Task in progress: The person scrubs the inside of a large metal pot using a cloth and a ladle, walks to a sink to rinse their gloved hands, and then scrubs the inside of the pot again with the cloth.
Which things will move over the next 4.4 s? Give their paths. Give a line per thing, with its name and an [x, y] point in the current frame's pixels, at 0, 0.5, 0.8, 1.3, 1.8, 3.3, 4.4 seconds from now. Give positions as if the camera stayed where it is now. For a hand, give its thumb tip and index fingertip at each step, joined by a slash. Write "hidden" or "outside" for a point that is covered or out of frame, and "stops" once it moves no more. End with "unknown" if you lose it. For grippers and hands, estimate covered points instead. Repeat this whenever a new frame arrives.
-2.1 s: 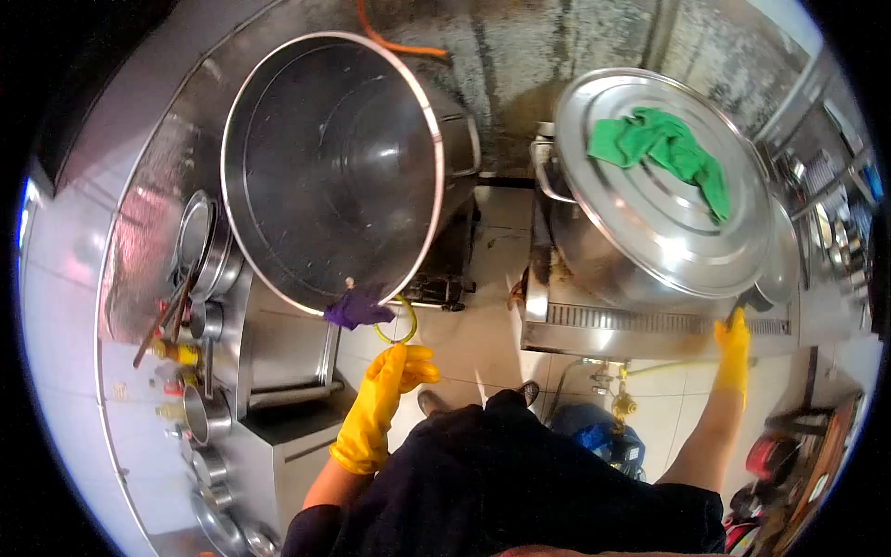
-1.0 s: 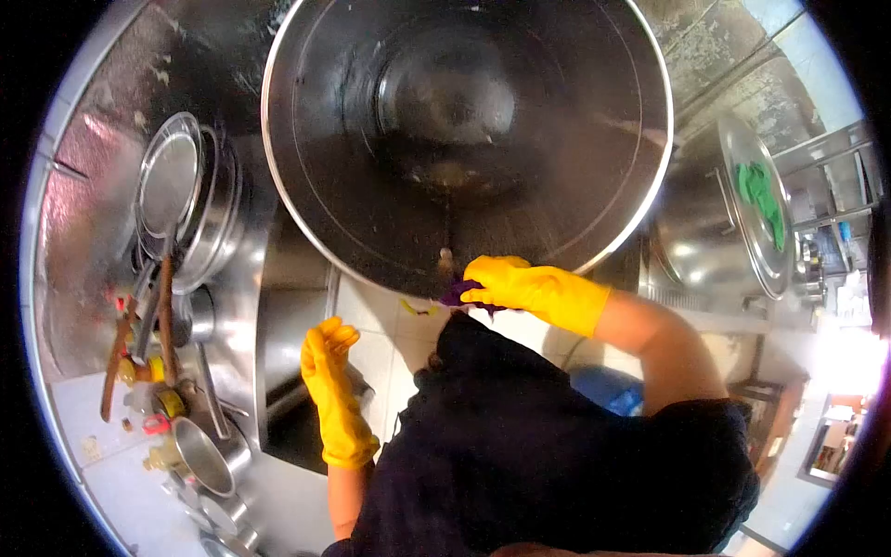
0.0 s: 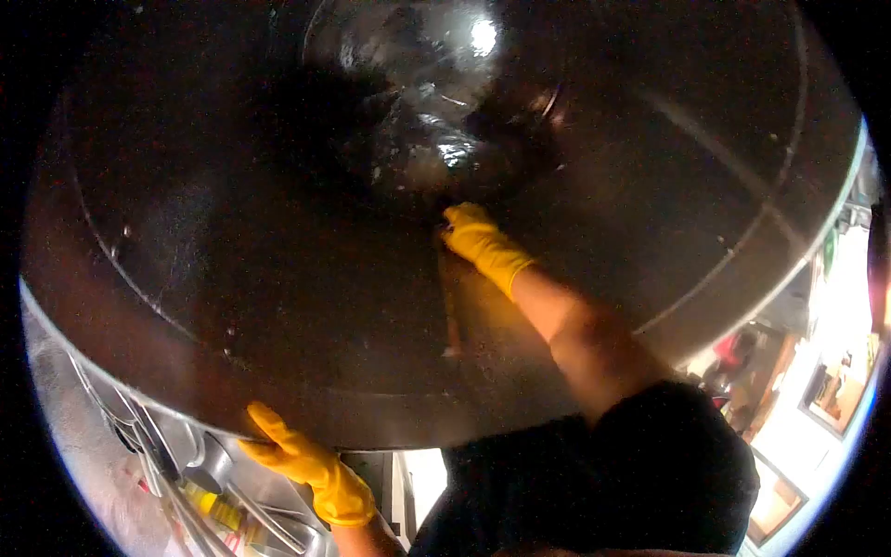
large open metal stockpot: [439, 181] [457, 178] [477, 169] [458, 204] [480, 191] [450, 203] [476, 200]
purple cloth: [448, 219] [624, 209] [398, 311] [581, 227] [422, 369] [324, 256] [512, 351]
left hand: [258, 408]/[236, 401] [259, 419]/[238, 401] [264, 417]/[240, 398] [225, 413]/[200, 388] [226, 422]/[201, 389] [228, 403]/[200, 385] [230, 421]/[200, 390]
right hand: [445, 230]/[450, 213] [625, 264]/[619, 246] [395, 371]/[414, 336] [571, 268]/[577, 255] [461, 414]/[461, 383] [333, 293]/[355, 269] [537, 400]/[537, 372]

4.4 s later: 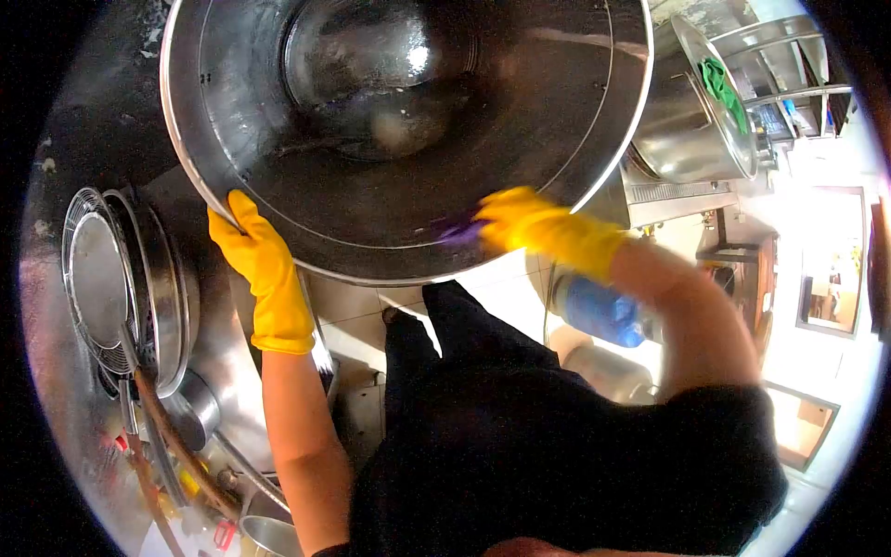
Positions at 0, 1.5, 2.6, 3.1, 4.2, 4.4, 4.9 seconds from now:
large open metal stockpot: [404, 104] [380, 104] [395, 94] [373, 91] [339, 133] [352, 113] [400, 101]
purple cloth: [459, 230] [291, 188] [527, 151] [405, 154] [395, 168] [356, 178] [456, 211]
left hand: [240, 194]/[217, 197] [240, 203]/[218, 211] [244, 194]/[217, 197] [243, 208]/[220, 219] [245, 235]/[217, 242] [234, 232]/[210, 230] [243, 192]/[225, 193]
right hand: [479, 232]/[475, 216] [307, 206]/[316, 185] [512, 195]/[521, 186] [418, 162]/[422, 148] [392, 170]/[397, 158] [352, 191]/[362, 180] [478, 204]/[476, 190]

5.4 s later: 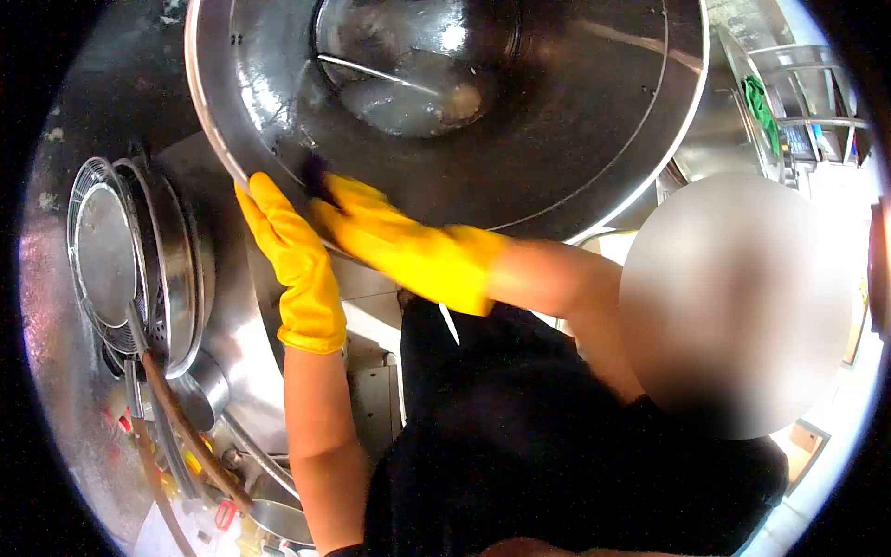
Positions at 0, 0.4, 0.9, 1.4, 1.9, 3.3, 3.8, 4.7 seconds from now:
large open metal stockpot: [443, 91] [453, 99] [456, 111] [467, 99] [464, 73] [364, 83] [405, 55] [397, 56]
purple cloth: [316, 177] [467, 234] [284, 175] [591, 165] [327, 196] hidden [301, 111] [267, 29]
left hand: [271, 199]/[247, 181] [268, 162]/[252, 154] [262, 173]/[262, 159] [261, 168]/[242, 157] [260, 168]/[236, 160] [270, 225]/[233, 208] [249, 217]/[226, 211] [220, 155]/[205, 141]
right hand: [335, 210]/[335, 180] [495, 236]/[494, 214] [308, 234]/[313, 206] [606, 168]/[611, 166] [371, 229]/[370, 202] [417, 108]/[413, 112] [321, 136]/[327, 136] [259, 77]/[273, 47]

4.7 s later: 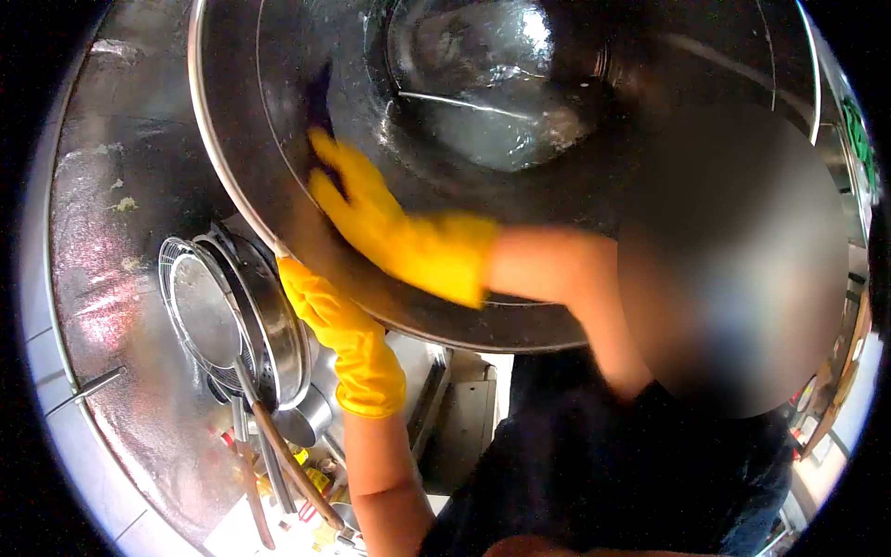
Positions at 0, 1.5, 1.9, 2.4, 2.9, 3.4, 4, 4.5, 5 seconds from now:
large open metal stockpot: [480, 132] [550, 207] [541, 188] [519, 151] [498, 147] [497, 152] [526, 140] [530, 106] [516, 130]
purple cloth: [322, 118] [683, 235] [417, 247] [650, 84] [465, 154] [448, 160] [650, 75] [496, 191] [598, 125]
left hand: [307, 278]/[289, 247] [319, 242]/[298, 227] [319, 241]/[295, 227] [320, 243]/[300, 237] [314, 293]/[287, 294] [332, 272]/[301, 269] [327, 251]/[298, 251] [331, 233]/[298, 228] [333, 256]/[301, 255]
right hand: [329, 177]/[335, 135] [683, 279]/[681, 264] [416, 293]/[410, 261] [652, 125]/[650, 118] [485, 165]/[486, 151] [445, 165]/[453, 155] [646, 107]/[649, 105] [530, 210]/[526, 196] [577, 150]/[581, 137]

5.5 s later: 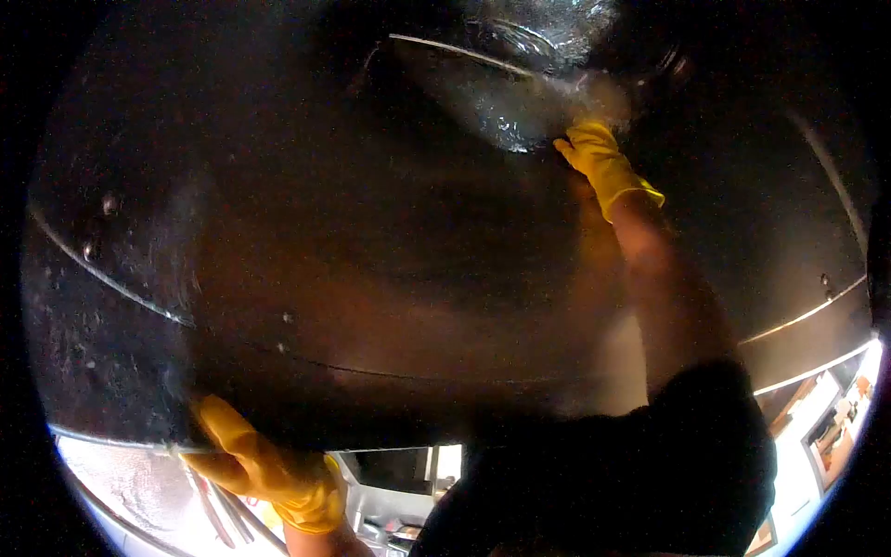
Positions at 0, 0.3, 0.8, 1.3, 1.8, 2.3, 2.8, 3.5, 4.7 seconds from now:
large open metal stockpot: [459, 181] [463, 187] [505, 234] [524, 253] [496, 389] [540, 376] [569, 325] [482, 102] [433, 59]
purple cloth: [498, 126] [398, 128] [469, 250] [397, 255] [672, 247] [316, 386] [693, 287] [447, 128] outside
left hand: [242, 424]/[188, 397] [210, 418]/[172, 394] [203, 399]/[169, 372] [202, 406]/[168, 376] [197, 404]/[169, 380] [199, 405]/[167, 372] [202, 401]/[165, 372] [216, 400]/[181, 393] [221, 400]/[182, 382]
right hand: [553, 149]/[565, 134] [398, 146]/[413, 124] [491, 285]/[496, 269] [357, 289]/[372, 256] [656, 283]/[672, 278] [292, 411]/[286, 382] [692, 323]/[695, 300] [447, 148]/[453, 133] outside

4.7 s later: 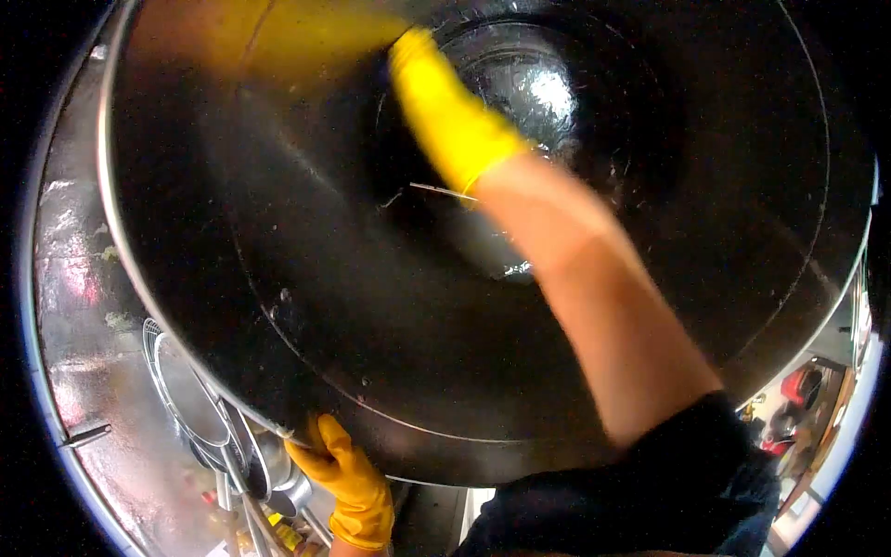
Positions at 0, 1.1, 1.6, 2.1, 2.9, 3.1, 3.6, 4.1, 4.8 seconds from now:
large open metal stockpot: [473, 216] [500, 212] [544, 220] [554, 231] [577, 276] [568, 319] [539, 382] [510, 241] [500, 220]
purple cloth: [394, 58] [424, 12] [372, 238] [494, 178] [755, 92] [768, 219] [391, 357] [559, 249] [514, 192]
long-handled metal ladle: [448, 192] [448, 192] [448, 192] [448, 192] [448, 192] [448, 192] [448, 192] [448, 192] [510, 158]
left hand: [327, 424]/[290, 412] [325, 422]/[292, 408] [325, 428]/[297, 405] [355, 434]/[303, 409] [320, 415]/[289, 397] [321, 418]/[290, 400] [321, 422]/[288, 404] [313, 420]/[284, 413] [339, 414]/[312, 399]
right hand: [408, 66]/[414, 54] outside [367, 284]/[370, 259] [553, 264]/[556, 259] [790, 117]/[787, 97] [794, 244]/[798, 240] [378, 381]/[377, 351] [569, 257]/[573, 242] [508, 220]/[509, 189]

